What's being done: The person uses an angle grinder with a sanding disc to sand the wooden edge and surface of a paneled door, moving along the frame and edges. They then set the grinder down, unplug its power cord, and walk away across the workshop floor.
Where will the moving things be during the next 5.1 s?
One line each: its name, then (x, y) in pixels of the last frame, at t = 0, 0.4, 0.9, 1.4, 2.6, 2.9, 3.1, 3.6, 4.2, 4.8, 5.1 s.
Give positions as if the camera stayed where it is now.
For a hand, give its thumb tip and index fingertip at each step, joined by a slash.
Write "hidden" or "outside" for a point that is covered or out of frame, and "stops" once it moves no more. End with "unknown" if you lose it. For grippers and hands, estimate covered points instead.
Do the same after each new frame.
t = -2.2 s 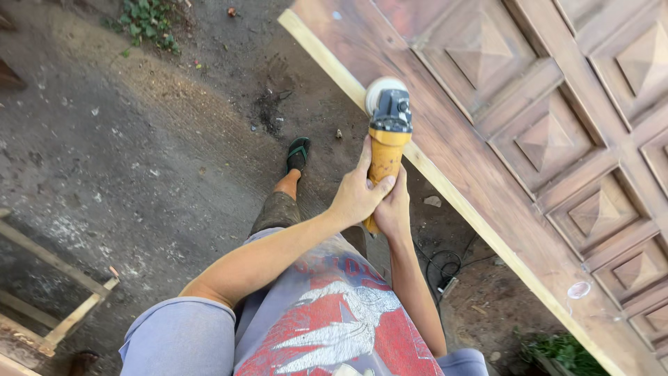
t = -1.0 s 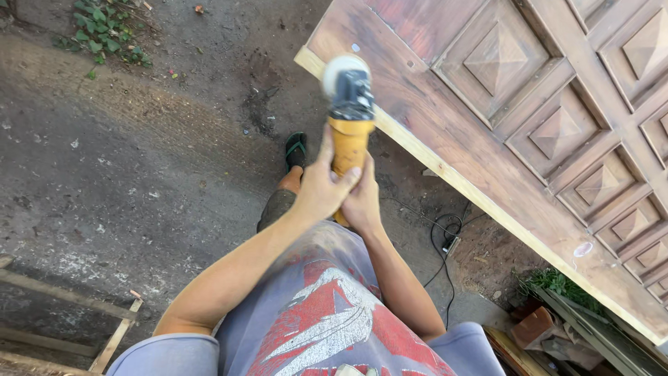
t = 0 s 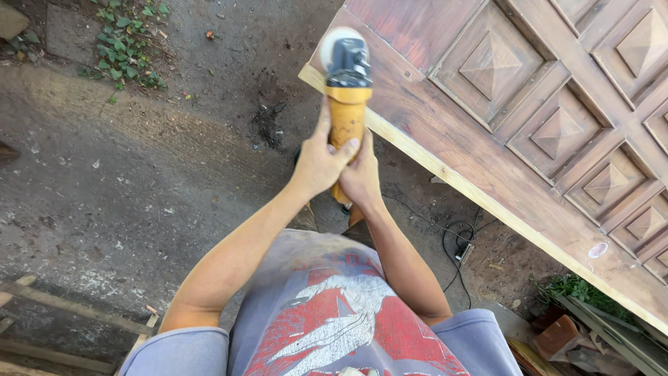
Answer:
yellow angle grinder: (347, 107) (350, 72) (309, 118) (412, 202) outside outside outside outside outside outside outside
black power cord: (449, 242) (449, 242) (449, 242) (449, 242) (449, 242) (471, 316) (477, 293) (507, 313) (641, 327) (647, 334) (647, 334)
left hand: (354, 140)/(324, 92) (360, 108)/(331, 58) (322, 156)/(296, 112) (408, 232)/(397, 188) outside/(580, 370) (516, 361)/(514, 355) (523, 323)/(522, 320) (535, 339)/(529, 330) (630, 336)/(619, 330) outside outside
right hand: (331, 147)/(354, 121) (333, 117)/(358, 91) (300, 165)/(327, 133) (388, 228)/(411, 211) outside outside outside outside outside outside outside

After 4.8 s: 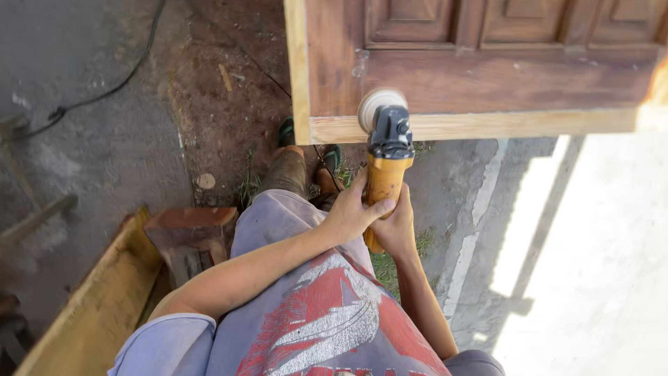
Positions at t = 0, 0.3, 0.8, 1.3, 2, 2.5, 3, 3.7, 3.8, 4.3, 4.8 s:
yellow angle grinder: (387, 169) (359, 178) (323, 171) (341, 167) (353, 169) (339, 171) (425, 170) (356, 162) (343, 166) (337, 176) (387, 183)
left hand: (395, 201)/(378, 160) (368, 209)/(342, 169) (341, 201)/(315, 168) (358, 195)/(333, 162) (371, 201)/(341, 169) (362, 199)/(335, 170) (432, 206)/(402, 167) (373, 195)/(339, 167) (362, 194)/(325, 165) (358, 203)/(332, 178) (398, 214)/(366, 179)
right hand: (362, 204)/(383, 179) (343, 214)/(362, 188) (320, 214)/(337, 177) (336, 210)/(356, 176) (348, 210)/(369, 177) (340, 213)/(359, 176) (409, 207)/(424, 186) (352, 204)/(364, 171) (344, 207)/(353, 172) (339, 219)/(352, 182) (376, 219)/(391, 192)

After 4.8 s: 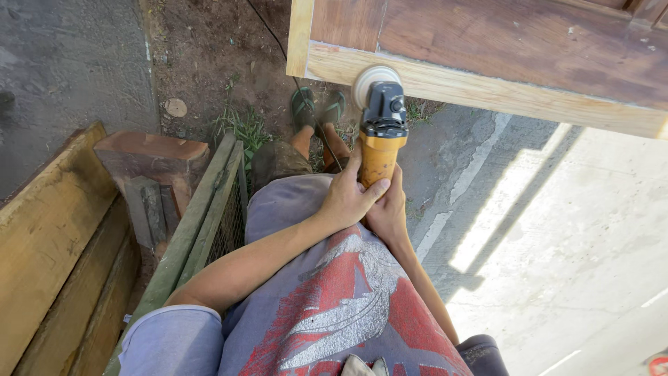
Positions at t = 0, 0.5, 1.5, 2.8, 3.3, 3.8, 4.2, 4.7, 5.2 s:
yellow angle grinder: (381, 146) (348, 139) (419, 146) (585, 174) (651, 174) (579, 158) (617, 167) (623, 161) (621, 159)
left hand: (386, 183)/(357, 136) (362, 176)/(340, 138) (430, 181)/(408, 141) (584, 205)/(578, 157) (640, 202)/(631, 150) (585, 192)/(568, 147) (623, 200)/(606, 154) (622, 193)/(606, 147) (628, 194)/(611, 146)
right hand: (361, 184)/(384, 157) (337, 183)/(363, 146) (409, 189)/(437, 155) (548, 195)/(566, 183) (616, 191)/(626, 177) (558, 193)/(580, 168) (589, 194)/(599, 179) (590, 189)/(608, 172) (588, 188)/(608, 170)

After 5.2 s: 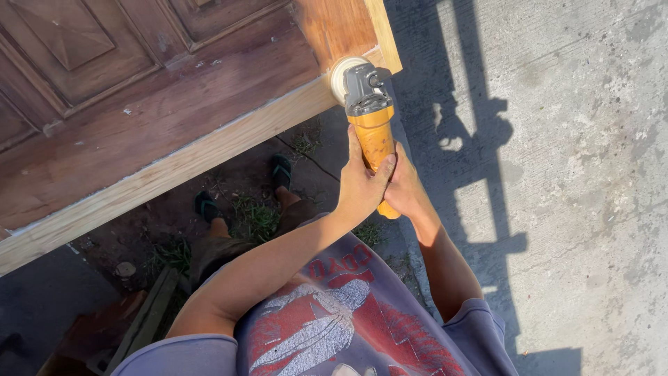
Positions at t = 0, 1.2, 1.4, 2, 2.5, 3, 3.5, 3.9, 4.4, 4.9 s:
yellow angle grinder: (372, 127) (306, 169) (270, 187) (213, 212) (153, 240) (71, 275) (181, 225) (181, 213) (297, 159) (161, 193)
left hand: (393, 158)/(353, 123) (323, 197)/(281, 168) (287, 215)/(249, 189) (231, 242)/(193, 213) (175, 264)/(141, 243) (99, 291)/(79, 273) (203, 249)/(167, 222) (206, 234)/(170, 210) (309, 192)/(266, 155) (190, 220)/(152, 199)
right hand: (370, 170)/(381, 139) (306, 208)/(314, 180) (274, 225)/(279, 194) (218, 255)/(221, 221) (168, 280)/(162, 241) (104, 309)/(95, 264) (192, 267)/(193, 223) (202, 253)/(204, 207) (294, 203)/(301, 170) (182, 238)/(177, 197)

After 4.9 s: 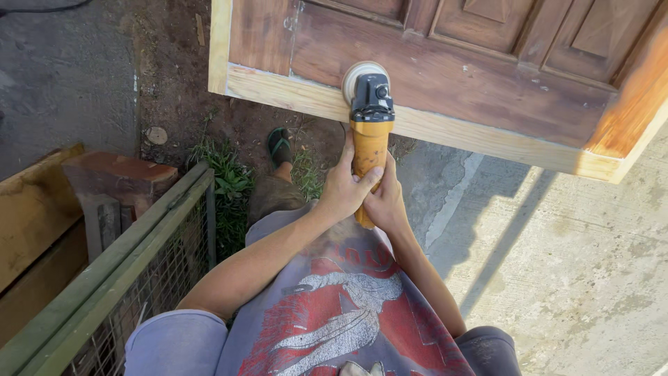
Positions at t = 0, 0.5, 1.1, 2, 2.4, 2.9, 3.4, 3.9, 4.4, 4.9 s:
yellow angle grinder: (371, 134) (324, 117) (353, 136) (469, 162) (556, 185) (567, 189) (528, 154) (575, 164) (573, 196) (571, 209)
left hand: (378, 173)/(348, 130) (339, 150)/(307, 107) (364, 173)/(338, 132) (472, 197)/(455, 151) (553, 216)/(539, 165) (566, 219)/(551, 170) (533, 191)/(506, 146) (588, 194)/(574, 149) (568, 226)/(554, 176) (569, 238)/(555, 186)
right hand: (356, 180)/(377, 146) (314, 164)/(340, 127) (343, 180)/(372, 146) (451, 200)/(480, 173) (525, 208)/(542, 193) (534, 213)/(552, 203) (517, 191)/(536, 166) (549, 192)/(564, 177) (543, 218)/(559, 204) (540, 229)/(555, 214)

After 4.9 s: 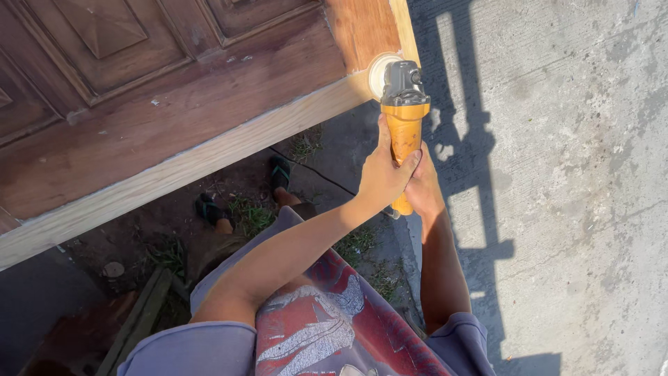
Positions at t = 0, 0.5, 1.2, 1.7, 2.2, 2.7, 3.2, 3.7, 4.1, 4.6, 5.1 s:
yellow angle grinder: (404, 125) (370, 157) (350, 157) (381, 133) (311, 167) (306, 126) (305, 113) (300, 109) (287, 111) (253, 128) (213, 141)
left hand: (417, 155)/(376, 114) (384, 187)/(345, 150) (364, 186)/(322, 150) (393, 166)/(356, 128) (328, 198)/(286, 169) (327, 156)/(281, 126) (336, 141)/(285, 114) (329, 138)/(276, 111) (317, 137)/(264, 111) (283, 154)/(231, 133) (243, 167)/(188, 146)
right hand: (391, 163)/(400, 137) (364, 192)/(373, 171) (337, 196)/(348, 165) (367, 176)/(378, 150) (311, 210)/(317, 178) (310, 172)/(316, 135) (322, 153)/(327, 119) (306, 159)/(308, 123) (295, 158)/(293, 124) (261, 179)/(265, 137) (220, 192)/(224, 151)

